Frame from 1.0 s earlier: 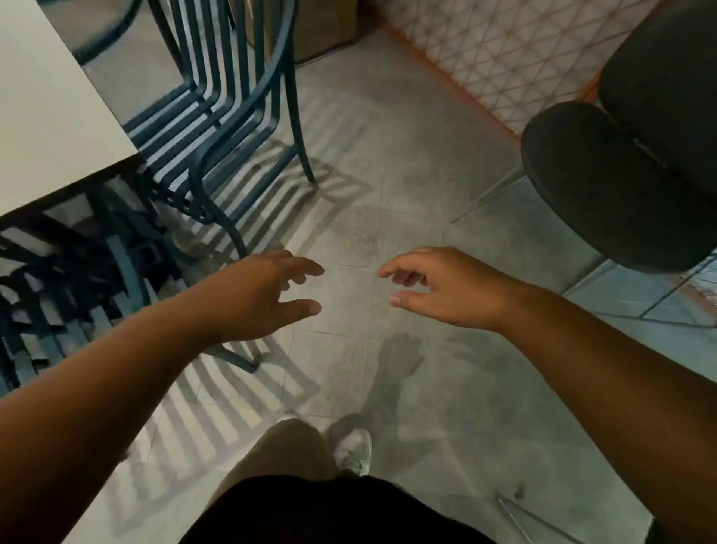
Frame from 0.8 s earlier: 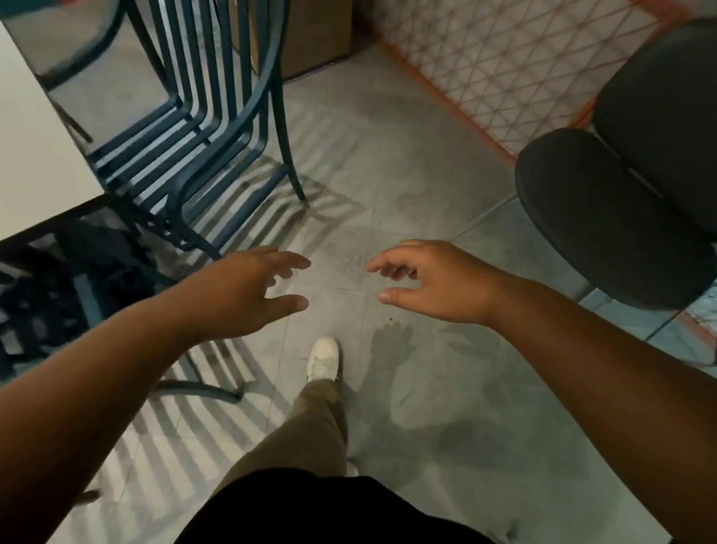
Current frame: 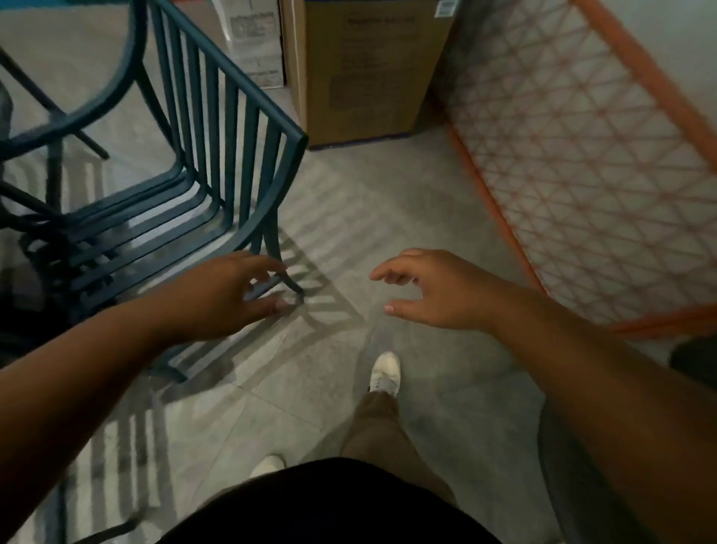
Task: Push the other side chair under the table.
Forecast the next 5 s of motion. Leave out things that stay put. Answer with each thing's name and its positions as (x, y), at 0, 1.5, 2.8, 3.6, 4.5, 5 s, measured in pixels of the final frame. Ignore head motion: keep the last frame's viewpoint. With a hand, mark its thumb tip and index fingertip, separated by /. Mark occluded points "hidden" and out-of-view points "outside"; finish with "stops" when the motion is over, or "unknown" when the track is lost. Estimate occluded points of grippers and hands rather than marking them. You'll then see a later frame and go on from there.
teal slatted armchair: (179, 207) (187, 233) (224, 252) (190, 252) (171, 254) (178, 256)
left hand: (285, 305)/(291, 268) (255, 59)/(240, 89) (316, 161)/(311, 172) (258, 140)/(256, 179) (208, 125)/(228, 178) (204, 129)/(204, 183)
right hand: (385, 308)/(372, 276) (213, 17)/(171, 13) (289, 85)/(279, 86) (244, 92)/(242, 82) (200, 70)/(200, 88) (199, 70)/(203, 75)

